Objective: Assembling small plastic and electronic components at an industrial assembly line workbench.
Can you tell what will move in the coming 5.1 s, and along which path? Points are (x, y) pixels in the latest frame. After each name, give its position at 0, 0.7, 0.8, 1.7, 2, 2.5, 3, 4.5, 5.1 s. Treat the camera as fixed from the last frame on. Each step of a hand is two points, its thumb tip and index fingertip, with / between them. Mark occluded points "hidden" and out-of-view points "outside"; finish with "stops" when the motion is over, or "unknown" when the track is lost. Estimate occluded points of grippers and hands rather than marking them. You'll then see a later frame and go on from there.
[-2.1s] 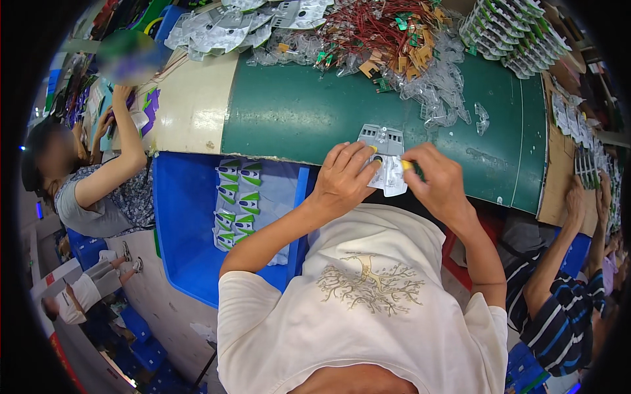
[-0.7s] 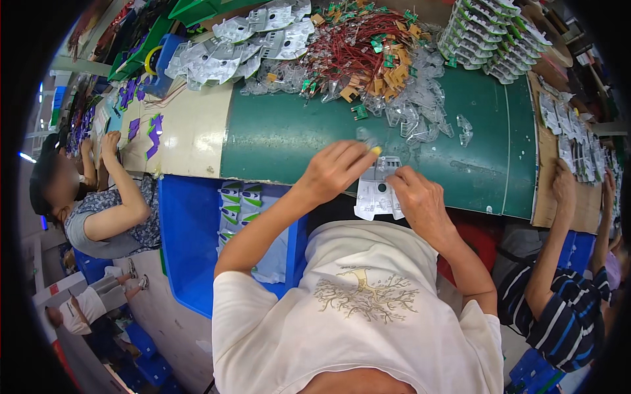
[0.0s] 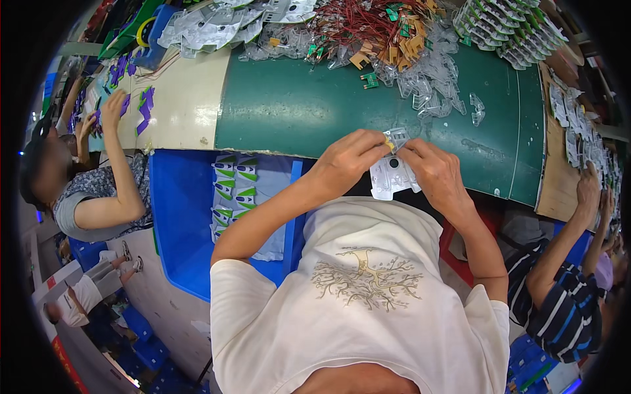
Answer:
silver plastic housing: (392, 165) (401, 165) (401, 165) (398, 165) (398, 165) (412, 163) (491, 152) (496, 150) (496, 150)
small circuit board with red wires: hidden hidden hidden (389, 182) (387, 180) (399, 183) (479, 159) hidden hidden
clear plastic lens: (393, 142) (402, 142) (403, 142) hidden hidden (408, 138) (492, 133) hidden hidden
left hand: (373, 160)/(385, 147) (388, 158)/(394, 139) (389, 156)/(398, 128) (388, 158)/(410, 124) (385, 156)/(407, 122) (407, 144)/(403, 118) (414, 148)/(414, 124) (410, 128)/(414, 104) (408, 142)/(405, 125)
right hand: (416, 165)/(403, 153) (412, 177)/(415, 159) (411, 177)/(415, 160) (410, 197)/(406, 187) (424, 185)/(432, 175) (436, 189)/(444, 182) (501, 181)/(506, 175) (448, 141)/(449, 125) (418, 146)/(420, 139)

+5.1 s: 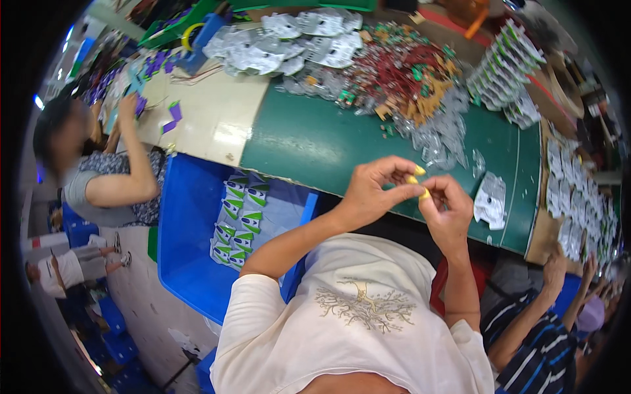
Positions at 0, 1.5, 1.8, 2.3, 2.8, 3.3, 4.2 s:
silver plastic housing: hidden (396, 192) (392, 201) (394, 203) (396, 203) (398, 204) (402, 204)
clear plastic lens: hidden hidden hidden (419, 135) (371, 156) (401, 184) hidden
left hand: (414, 189)/(414, 174) (385, 219)/(390, 205) (399, 177)/(404, 170) (408, 164)/(419, 157) (362, 176)/(369, 165) (381, 202)/(393, 191) (390, 201)/(415, 177)
right hand: (423, 193)/(425, 187) (410, 196)/(412, 192) (409, 204)/(405, 195) (412, 206)/(404, 197) (417, 208)/(406, 196) (415, 204)/(408, 195) (426, 220)/(420, 206)

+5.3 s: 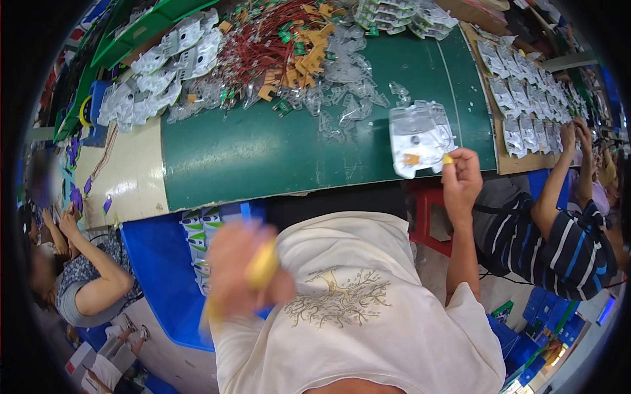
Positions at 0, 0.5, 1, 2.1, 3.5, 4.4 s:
silver plastic housing: (421, 139) (438, 129) stops
small circuit board with red wires: (411, 159) (434, 141) stops
small circuit board with red wires: hidden hidden hidden (355, 51) (329, 166) hidden
clear plastic lens: (418, 118) (436, 110) hidden hidden hidden hidden
left hand: (286, 286)/(255, 271) outside outside (283, 128)/(299, 111) (303, 157)/(294, 142) (292, 163)/(297, 145)
right hand: (446, 161)/(450, 153) (463, 147)/(468, 137) (343, 42)/(338, 31) (343, 74)/(324, 79) (320, 156)/(315, 149) (308, 163)/(299, 161)

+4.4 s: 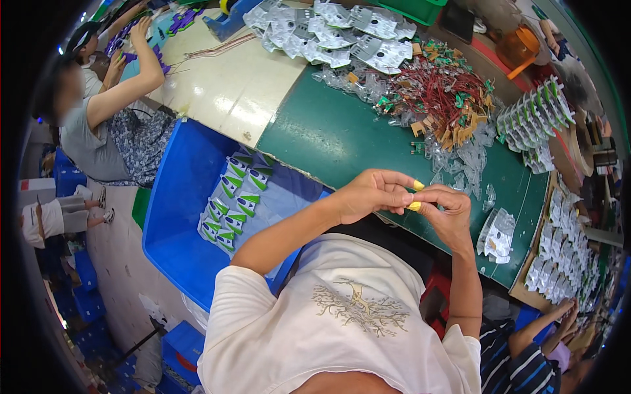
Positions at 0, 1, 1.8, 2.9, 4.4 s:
silver plastic housing: hidden (310, 40) (394, 189) (406, 227) (410, 222)
small circuit board with red wires: hidden (588, 318) (502, 307) hidden hidden
clear plastic lens: hidden hidden hidden (444, 185) (415, 204)
left hand: (407, 194)/(414, 183) (315, 58)/(322, 49) (371, 209)/(386, 202) (424, 189)/(438, 190) (401, 217)/(415, 198)

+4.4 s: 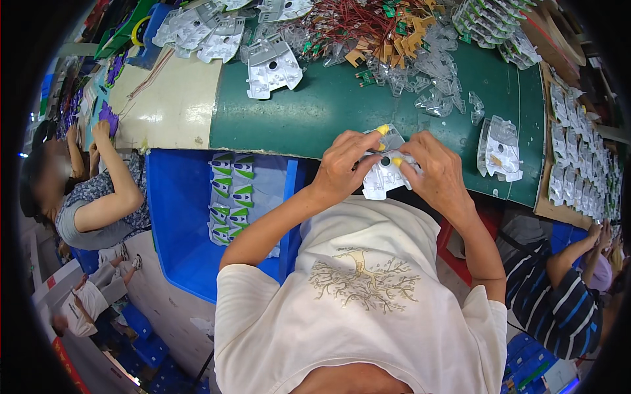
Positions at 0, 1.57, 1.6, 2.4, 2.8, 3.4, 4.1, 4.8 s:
silver plastic housing: (386, 163) (446, 159) (463, 158) (509, 149) stops
small circuit board with red wires: hidden (438, 171) (454, 168) (503, 154) stops
small circuit board with red wires: hidden hidden hidden hidden hidden hidden (463, 26) (396, 115)
clear plastic lens: (386, 141) (446, 136) (465, 135) hidden hidden hidden hidden hidden
left hand: (377, 161)/(382, 135) (368, 146)/(377, 119) (370, 147)/(378, 122) (416, 171)/(422, 159) (406, 168)/(416, 157) (371, 142)/(391, 129) (365, 137)/(375, 129) (380, 118)/(381, 105)
right hand: (407, 161)/(409, 153) (471, 184)/(478, 178) (488, 185)/(494, 180) (440, 178)/(451, 157) (426, 169)/(426, 152) (412, 150)/(406, 135) outside (408, 124)/(403, 110)

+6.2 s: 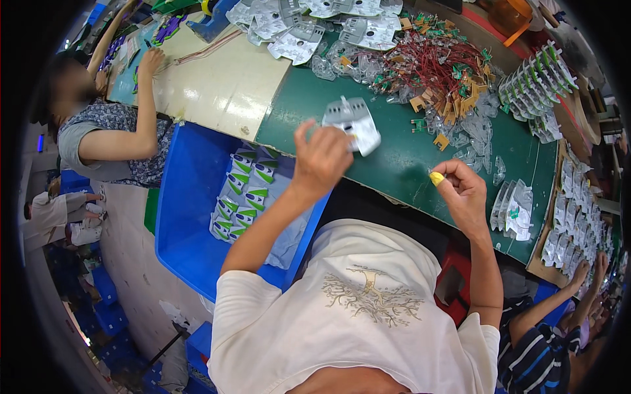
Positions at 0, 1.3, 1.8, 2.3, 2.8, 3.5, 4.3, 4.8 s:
silver plastic housing: (351, 126) (377, 177) (379, 181) (380, 180) (381, 181) (385, 180) (386, 181) (466, 201)
small circuit board with red wires: hidden hidden hidden hidden hidden hidden (376, 193) (449, 212)
clear plastic lens: hidden (319, 98) (328, 105) (358, 144) (383, 159) (387, 158) (436, 169) (463, 177)
left hand: (346, 152)/(351, 140) (314, 116)/(326, 104) (309, 116)/(322, 105) (338, 162)/(350, 147) (371, 180)/(377, 169) (374, 178)/(395, 151) (373, 175)/(393, 147) (373, 171)/(382, 160)
right hand: (433, 180)/(432, 175) (399, 184)/(390, 171) (400, 184)/(391, 173) (402, 183)/(391, 172) (398, 177)/(394, 168) (404, 189)/(406, 178) (416, 199)/(414, 189) (486, 230)/(494, 224)

